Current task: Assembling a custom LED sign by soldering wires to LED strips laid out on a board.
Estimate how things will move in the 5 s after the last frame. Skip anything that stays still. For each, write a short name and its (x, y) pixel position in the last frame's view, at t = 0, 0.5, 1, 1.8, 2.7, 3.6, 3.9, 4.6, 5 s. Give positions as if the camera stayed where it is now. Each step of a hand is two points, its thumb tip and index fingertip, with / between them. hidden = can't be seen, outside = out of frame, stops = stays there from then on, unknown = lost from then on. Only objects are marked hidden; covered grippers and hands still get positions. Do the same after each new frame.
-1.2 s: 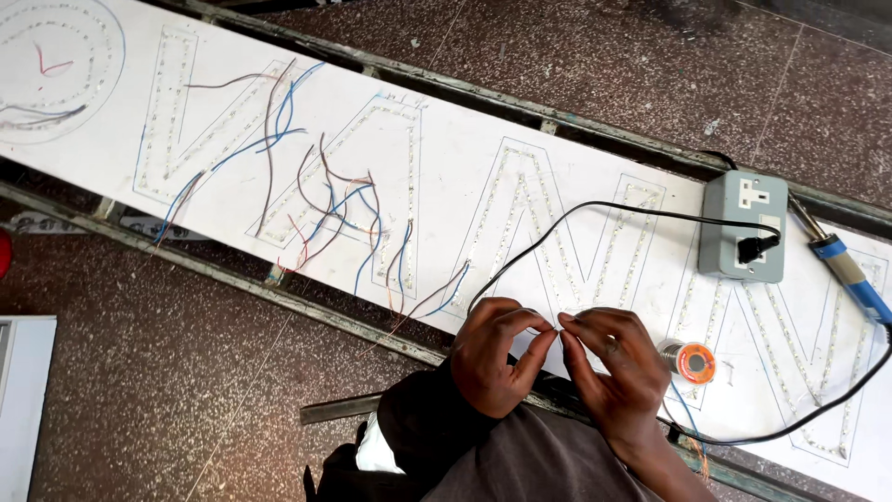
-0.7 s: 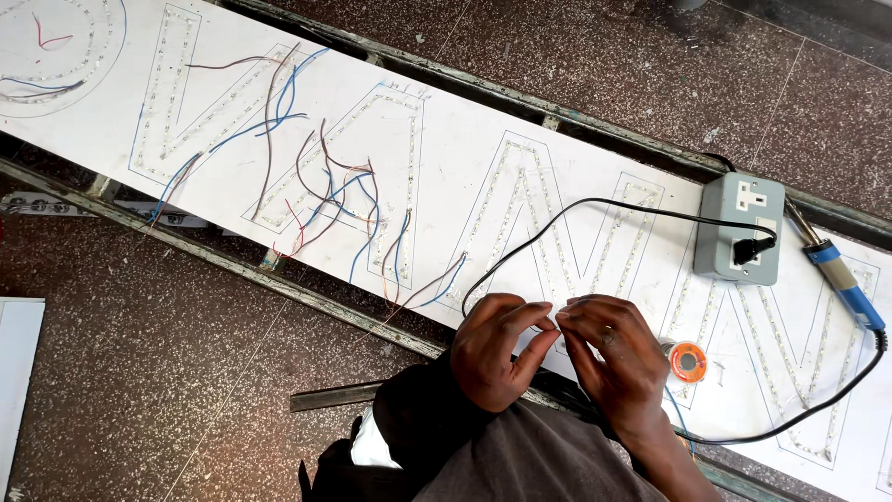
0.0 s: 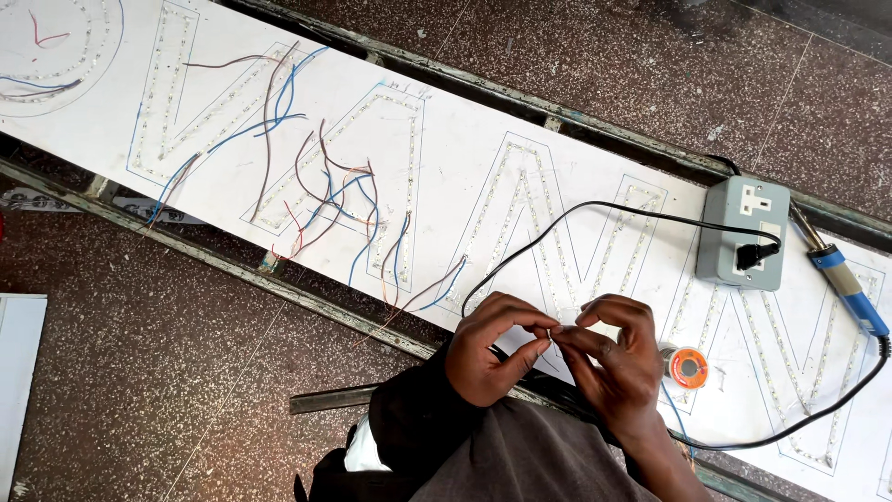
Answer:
left hand: (546, 339)/(553, 325) (549, 348)/(556, 335) (548, 350)/(556, 338) (547, 341)/(551, 337) (545, 338)/(545, 336) (545, 336)/(545, 328) (547, 336)/(547, 320) (542, 336)/(546, 332) (540, 342)/(541, 339)
right hand: (560, 333)/(561, 328) (561, 336)/(564, 335) (565, 343)/(565, 337) (567, 341)/(566, 335) (552, 342)/(566, 330) (555, 334)/(564, 330) (556, 335)/(566, 329) (558, 336)/(563, 331) (563, 350)/(566, 325)

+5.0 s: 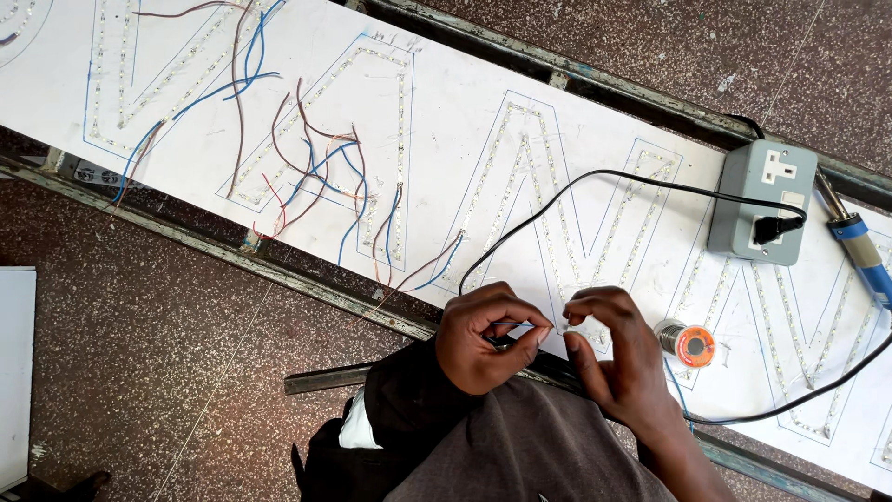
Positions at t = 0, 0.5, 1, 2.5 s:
right hand: (569, 338)/(573, 312) (562, 333)/(565, 333) (569, 329)/(557, 337) (560, 346)/(566, 342)

